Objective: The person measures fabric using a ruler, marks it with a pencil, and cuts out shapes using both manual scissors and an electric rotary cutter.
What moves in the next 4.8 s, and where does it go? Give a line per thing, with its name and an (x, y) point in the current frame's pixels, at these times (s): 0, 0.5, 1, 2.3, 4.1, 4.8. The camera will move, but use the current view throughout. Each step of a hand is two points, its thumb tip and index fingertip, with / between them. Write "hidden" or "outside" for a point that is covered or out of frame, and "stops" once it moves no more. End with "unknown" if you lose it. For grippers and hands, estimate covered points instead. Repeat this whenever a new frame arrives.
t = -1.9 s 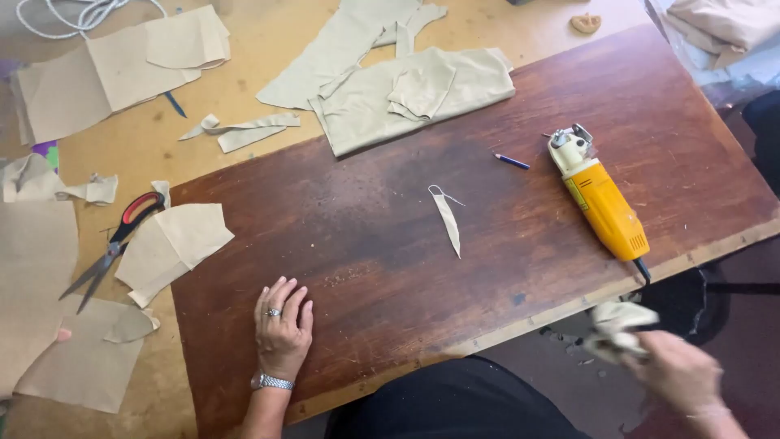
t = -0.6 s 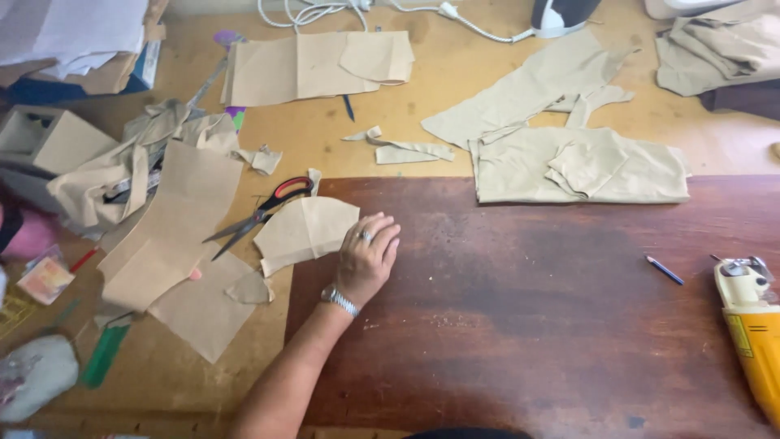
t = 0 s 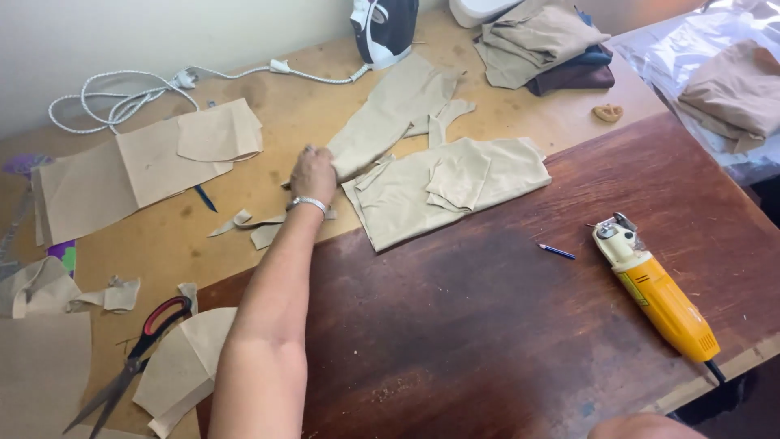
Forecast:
long beige fabric piece: (388, 112) (349, 208) outside (401, 419) (389, 416) (389, 416)
large brown paper pattern: (43, 372) (43, 372) (43, 372) (43, 372) (43, 372) outside
left hand: (323, 160)/(326, 161) (351, 169)/(339, 167) (140, 389)/(138, 396) outside/(269, 432) outside outside

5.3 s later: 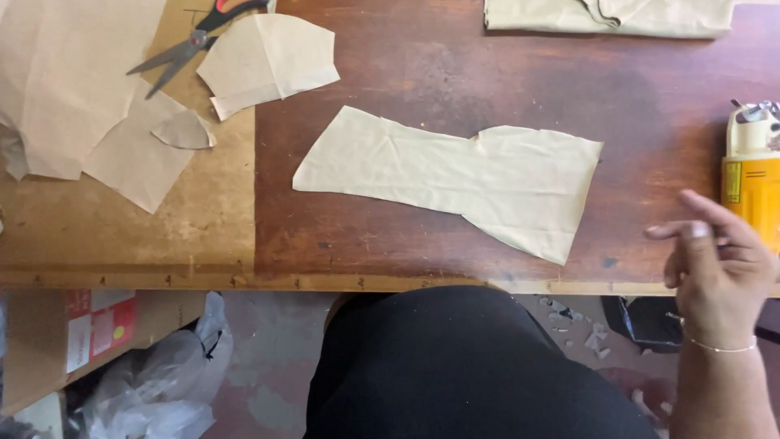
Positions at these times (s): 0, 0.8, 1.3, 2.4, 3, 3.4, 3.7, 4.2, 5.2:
green plastic ruler: hidden (485, 168) (506, 175) (484, 166) (498, 169) (481, 156) (484, 154) (454, 153) (464, 155)
short blue pencil: hidden hidden hidden (668, 178) (569, 168) (510, 163) (440, 156) (336, 144) (335, 145)
right hand: (690, 224)/(682, 198) (634, 194)/(628, 173) (633, 200)/(632, 201) (629, 170)/(649, 157) (635, 171)/(653, 156) unknown

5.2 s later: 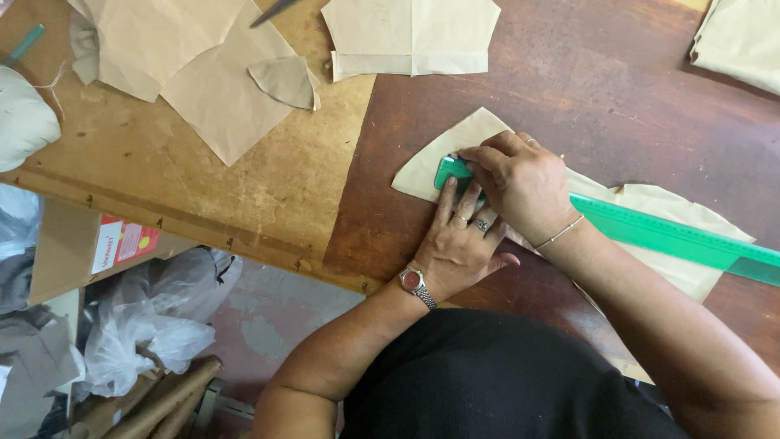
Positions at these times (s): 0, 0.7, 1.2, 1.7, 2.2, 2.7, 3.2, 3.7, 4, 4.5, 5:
short blue pencil: (463, 159) (507, 172) (538, 181) (598, 199) (637, 210) (655, 214) (705, 229) (682, 205) (682, 201) (486, 140) (470, 139)
left hand: (523, 261)/(508, 216) (521, 274)/(510, 214) (519, 280)/(522, 209) (519, 280)/(522, 210) (521, 279)/(522, 209) (523, 278)/(522, 209) (519, 277)/(523, 210) (519, 277)/(523, 211) (516, 277)/(521, 211) (516, 278)/(515, 216) (517, 275)/(512, 217)
right hand: (476, 163)/(468, 157) (494, 171)/(480, 164) (567, 189)/(551, 186) (630, 208)/(612, 201) (676, 220)/(650, 214) (699, 224)/(668, 213) (677, 224)/(680, 211) (657, 209)/(657, 201) (657, 205)/(657, 197) (471, 149)/(468, 140) (458, 149)/(453, 141)

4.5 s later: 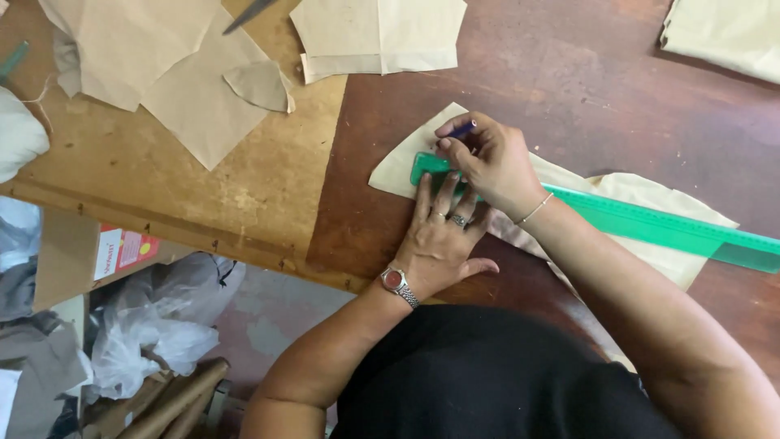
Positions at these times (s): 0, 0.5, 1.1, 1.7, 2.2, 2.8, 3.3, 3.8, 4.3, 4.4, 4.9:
green plastic ruler: (597, 211) (589, 209) (599, 220) (613, 230) (590, 313) (566, 330) (589, 346) (595, 340) (592, 331) stops
short blue pencil: (459, 132) (444, 132) (637, 202) (688, 200) (614, 423) (565, 420) (613, 410) (642, 231) (640, 222) (638, 221) (630, 246)
left hand: (496, 269)/(493, 207) (497, 266)/(490, 208) (503, 258)/(493, 207) (496, 250)/(487, 227) (532, 289)/(546, 272) (583, 264)/(607, 239) (580, 271)/(613, 234) (588, 266)/(615, 227) stops
right hand: (445, 141)/(441, 133) (433, 142)/(428, 134) (611, 218)/(621, 193) (667, 241)/(680, 231) (587, 410)/(603, 404) (539, 407)/(551, 403) (598, 414)/(595, 404) (636, 233)/(644, 221) (633, 220)/(642, 207) (633, 219)/(641, 205) (624, 245)/(633, 228)

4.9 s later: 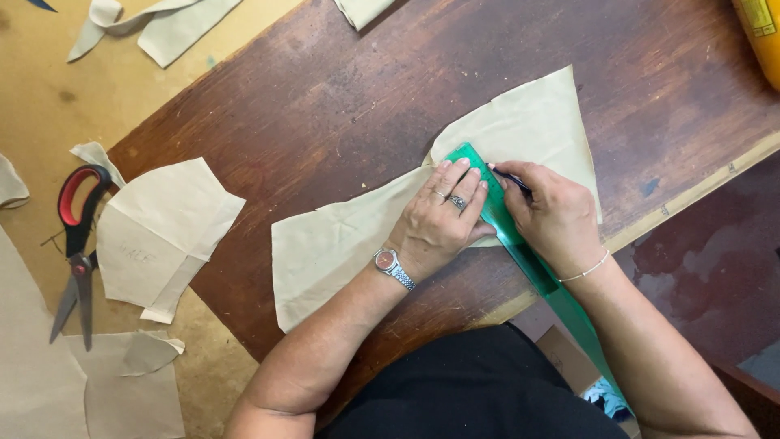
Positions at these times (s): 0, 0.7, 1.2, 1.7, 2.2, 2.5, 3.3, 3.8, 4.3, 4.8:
green plastic ruler: (546, 283) (546, 281) (542, 279) (553, 292) (245, 369) outside (306, 333) stops
short blue pencil: (511, 178) (526, 163) (515, 165) (652, 291) (530, 346) (544, 360) (451, 339) (422, 330) (322, 290) (330, 279)
left hand: (499, 225)/(484, 183) (498, 226)/(484, 185) (497, 226)/(481, 186) (491, 236)/(479, 192) outside outside (345, 364)/(304, 354) (342, 366)/(299, 354) stops
right hand: (506, 181)/(497, 164) (520, 168)/(517, 155) (516, 160)/(509, 160) (600, 302)/(624, 279) (493, 398)/(505, 364) (517, 353)/(497, 343) (450, 352)/(430, 348) (419, 340)/(401, 339) (327, 295)/(319, 288) (329, 288)/(324, 280)

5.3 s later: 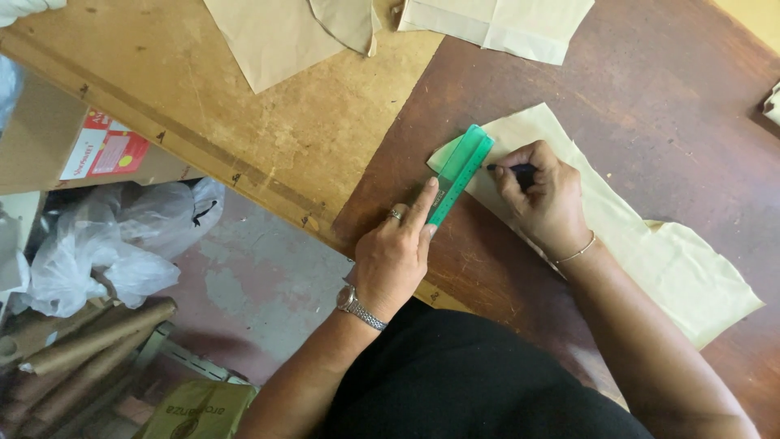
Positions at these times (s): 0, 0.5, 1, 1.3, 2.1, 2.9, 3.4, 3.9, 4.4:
green plastic ruler: (456, 174) (460, 176) (330, 224) (563, 341) (613, 286) (646, 289) (637, 279) (639, 283) (623, 279)
short blue pencil: (512, 171) (552, 152) (774, 377) (749, 420) (721, 309) (719, 300) (728, 307) (719, 307) (709, 305)
left hand: (432, 227)/(436, 178) (433, 229)/(439, 182) (38, 352)/(26, 357) (490, 310)/(479, 313) (525, 251)/(539, 248) (531, 238)/(538, 225) (524, 229)/(537, 224) (529, 234)/(535, 226) (521, 230)/(532, 226)
right hand: (498, 175)/(503, 165) (552, 155)/(554, 145) (636, 404)/(740, 382) (636, 413)/(721, 406) (662, 345)/(701, 315) (665, 333)/(697, 299) (678, 333)/(709, 298) (673, 331)/(701, 303) (664, 331)/(690, 303)

